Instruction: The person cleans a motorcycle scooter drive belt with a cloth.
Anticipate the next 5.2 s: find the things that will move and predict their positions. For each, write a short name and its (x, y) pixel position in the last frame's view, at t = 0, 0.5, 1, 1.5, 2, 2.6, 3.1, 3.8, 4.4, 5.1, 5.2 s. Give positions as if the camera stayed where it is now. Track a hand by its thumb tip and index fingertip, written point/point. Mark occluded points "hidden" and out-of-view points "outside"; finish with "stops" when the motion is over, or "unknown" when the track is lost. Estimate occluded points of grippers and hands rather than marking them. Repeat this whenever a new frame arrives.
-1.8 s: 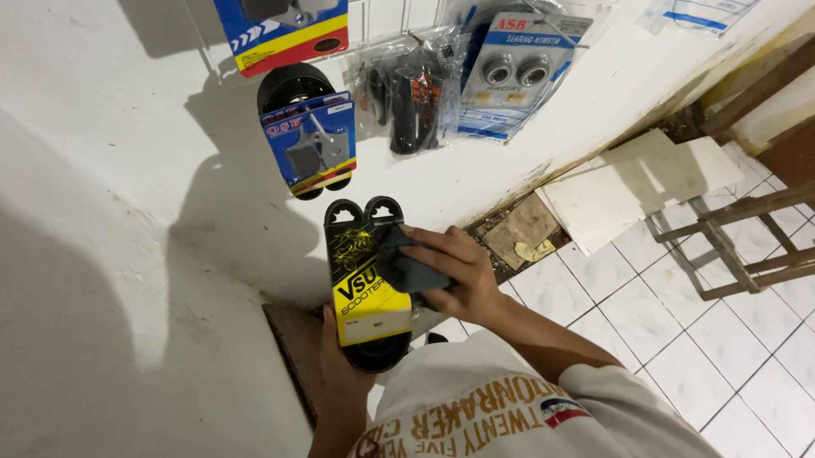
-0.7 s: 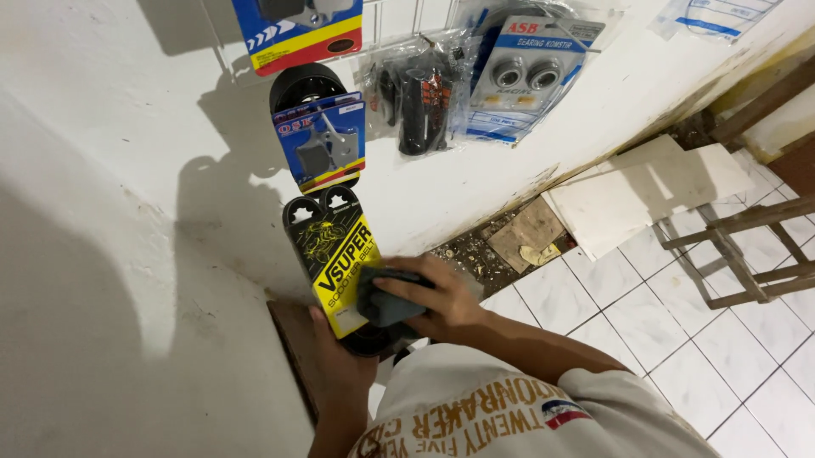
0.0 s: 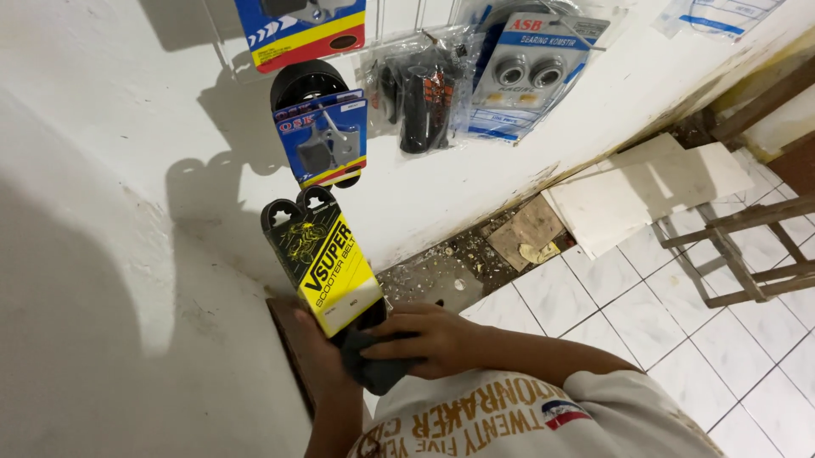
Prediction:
scooter drive belt in yellow and black sleeve: (325, 271) (347, 270) (361, 270) (364, 274) (362, 272) (381, 287) (386, 279) (394, 293) stops
dark grey cloth: (379, 360) (374, 353) (377, 353) (387, 357) (382, 323) (385, 278) (383, 315) (416, 234) (430, 222) (384, 306) (382, 307)
left hand: (298, 314)/(329, 285) (323, 312)/(360, 290) (324, 311)/(360, 288) (327, 305)/(366, 285) (326, 307)/(362, 284) (344, 309)/(366, 286) (359, 320)/(370, 297) (355, 314)/(378, 293) (359, 317)/(381, 292) stops
right hand: (401, 363)/(369, 349) (394, 349)/(370, 336) (400, 357)/(368, 341) (402, 369)/(375, 354) (389, 339)/(370, 310) (399, 303)/(375, 269) (406, 319)/(379, 295) (420, 277)/(409, 234) (433, 247)/(432, 205) (407, 316)/(390, 278) (395, 324)/(374, 299)

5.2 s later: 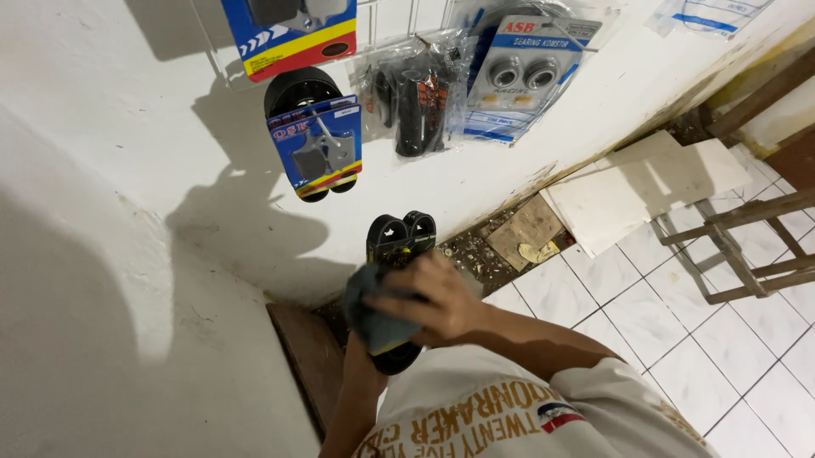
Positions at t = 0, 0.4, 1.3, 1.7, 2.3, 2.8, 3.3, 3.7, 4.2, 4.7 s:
scooter drive belt in yellow and black sleeve: (397, 290) (395, 291) (393, 297) (387, 292) (393, 292) (395, 293) (378, 282) (385, 289) (382, 285) (406, 297)
dark grey cloth: (379, 308) (385, 305) (432, 236) (415, 265) (422, 255) (438, 235) (461, 202) (406, 252) (388, 293) (412, 288)
left hand: (362, 314)/(383, 295) (362, 317)/(381, 293) (350, 320)/(373, 296) (345, 317)/(368, 292) (349, 312)/(373, 291) (349, 314)/(374, 294) (340, 307)/(363, 286) (347, 309)/(373, 290) (343, 306)/(368, 287) (363, 308)/(390, 295)
right hand: (393, 325)/(372, 300) (405, 315)/(386, 282) (443, 257)/(435, 215) (418, 298)/(412, 274) (424, 290)/(420, 254) (441, 257)/(439, 219) (483, 202)/(488, 182) (420, 291)/(422, 263) (412, 309)/(401, 282) (408, 287)/(411, 253)

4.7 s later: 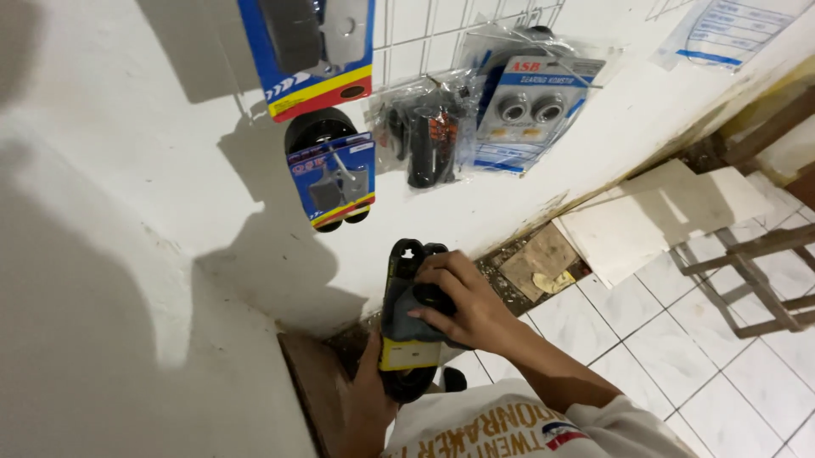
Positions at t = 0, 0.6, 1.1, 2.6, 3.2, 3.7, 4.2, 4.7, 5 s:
scooter drive belt in yellow and black sleeve: (413, 322) (409, 319) (410, 316) (397, 315) (393, 315) (385, 314) (384, 310) (386, 313) (380, 310)
dark grey cloth: (418, 312) (417, 312) (417, 308) (403, 270) (407, 272) (400, 276) (396, 271) (395, 274) (388, 284)
left hand: (370, 333)/(397, 320) (370, 332)/(395, 317) (370, 327)/(397, 311) (362, 332)/(389, 313) (360, 337)/(387, 317) (363, 343)/(383, 316) (370, 344)/(381, 314) (351, 333)/(368, 307) (362, 340)/(375, 310)
right hand: (414, 311)/(417, 277) (412, 303)/(415, 266) (411, 300)/(411, 263) (388, 315)/(402, 247) (398, 303)/(412, 243) (397, 298)/(404, 246) (396, 295)/(399, 236) (392, 298)/(397, 241) (386, 317)/(390, 259)

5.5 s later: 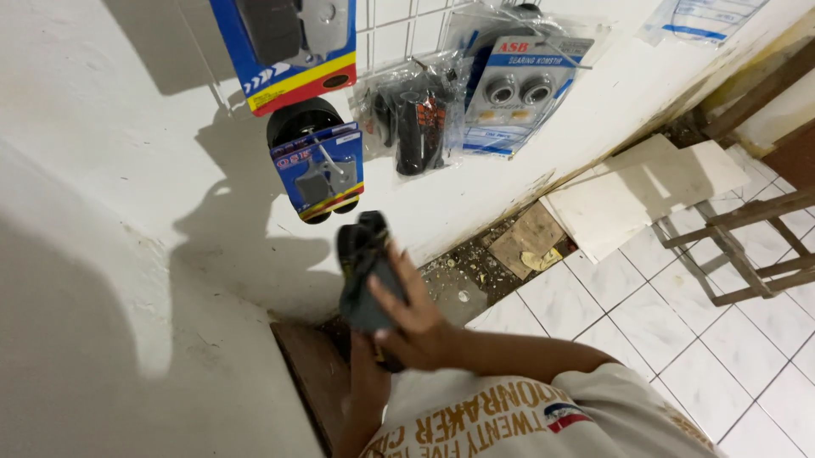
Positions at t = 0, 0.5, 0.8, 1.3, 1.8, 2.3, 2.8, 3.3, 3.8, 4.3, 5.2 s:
scooter drive belt in yellow and black sleeve: (371, 288) (347, 272) (381, 301) (374, 296) (356, 284) (351, 287) (362, 287) (370, 287) (359, 287) (364, 288) (355, 289)
dark grey cloth: (372, 298) (361, 313) (386, 248) (374, 273) (353, 360) (351, 357) (363, 351) (371, 337) (367, 345) (369, 344) (360, 362)
left hand: (348, 335)/(367, 308) (353, 355)/(367, 321) (355, 345)/(364, 308) (350, 340)/(363, 315) (327, 319)/(362, 299) (317, 322)/(356, 298) (325, 324)/(357, 301) (329, 323)/(360, 301) (331, 332)/(351, 307) (333, 328)/(355, 303) (317, 323)/(355, 302)
right hand: (379, 327)/(376, 275) (369, 342)/(365, 290) (389, 283)/(396, 218) (367, 321)/(374, 264) (376, 371)/(345, 369) (374, 372)/(341, 376) (379, 364)/(340, 356) (386, 343)/(353, 342) (388, 353)/(354, 353) (384, 357)/(346, 357) (383, 363)/(349, 359)

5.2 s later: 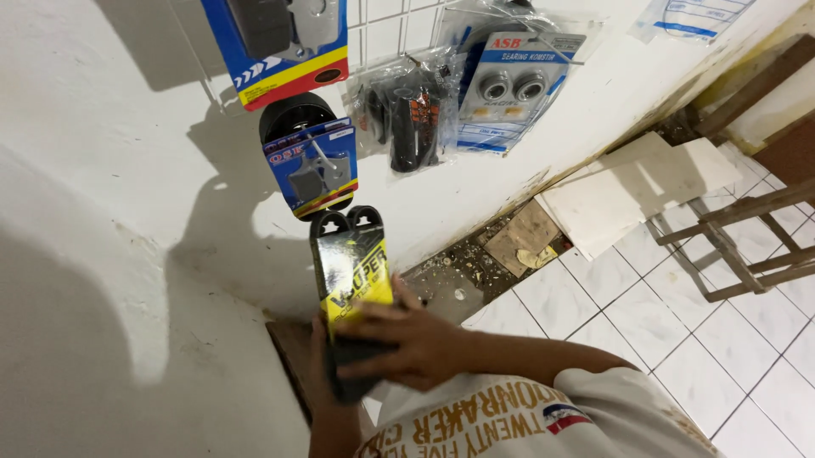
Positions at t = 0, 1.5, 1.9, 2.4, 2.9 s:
scooter drive belt in yellow and black sleeve: (354, 289) (371, 302) (378, 306) (381, 309) (386, 311)
dark grey cloth: (359, 360) (393, 278) (408, 252) stops
left hand: (316, 323)/(353, 303) (328, 328)/(354, 305) (334, 331)/(359, 308) (338, 335)/(367, 315) (346, 336)/(370, 309)
right hand: (382, 361)/(348, 357) (409, 305)/(375, 288) (420, 281)/(390, 260) (426, 280)/(398, 255) (417, 276)/(394, 255)

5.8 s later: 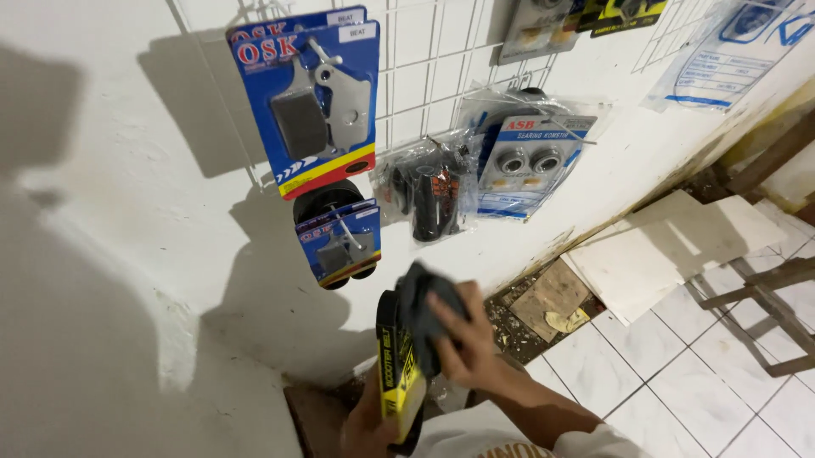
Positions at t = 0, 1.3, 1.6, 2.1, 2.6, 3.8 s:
scooter drive belt in yellow and black sleeve: hidden (398, 384) (406, 390) (398, 379) (397, 388) (344, 352)
dark grey cloth: (429, 312) (460, 305) (433, 323) (412, 311) (416, 316) outside
right hand: (438, 331)/(427, 302) (505, 308)/(458, 293) (445, 315)/(408, 314) (414, 296)/(379, 292) (435, 307)/(393, 296) outside

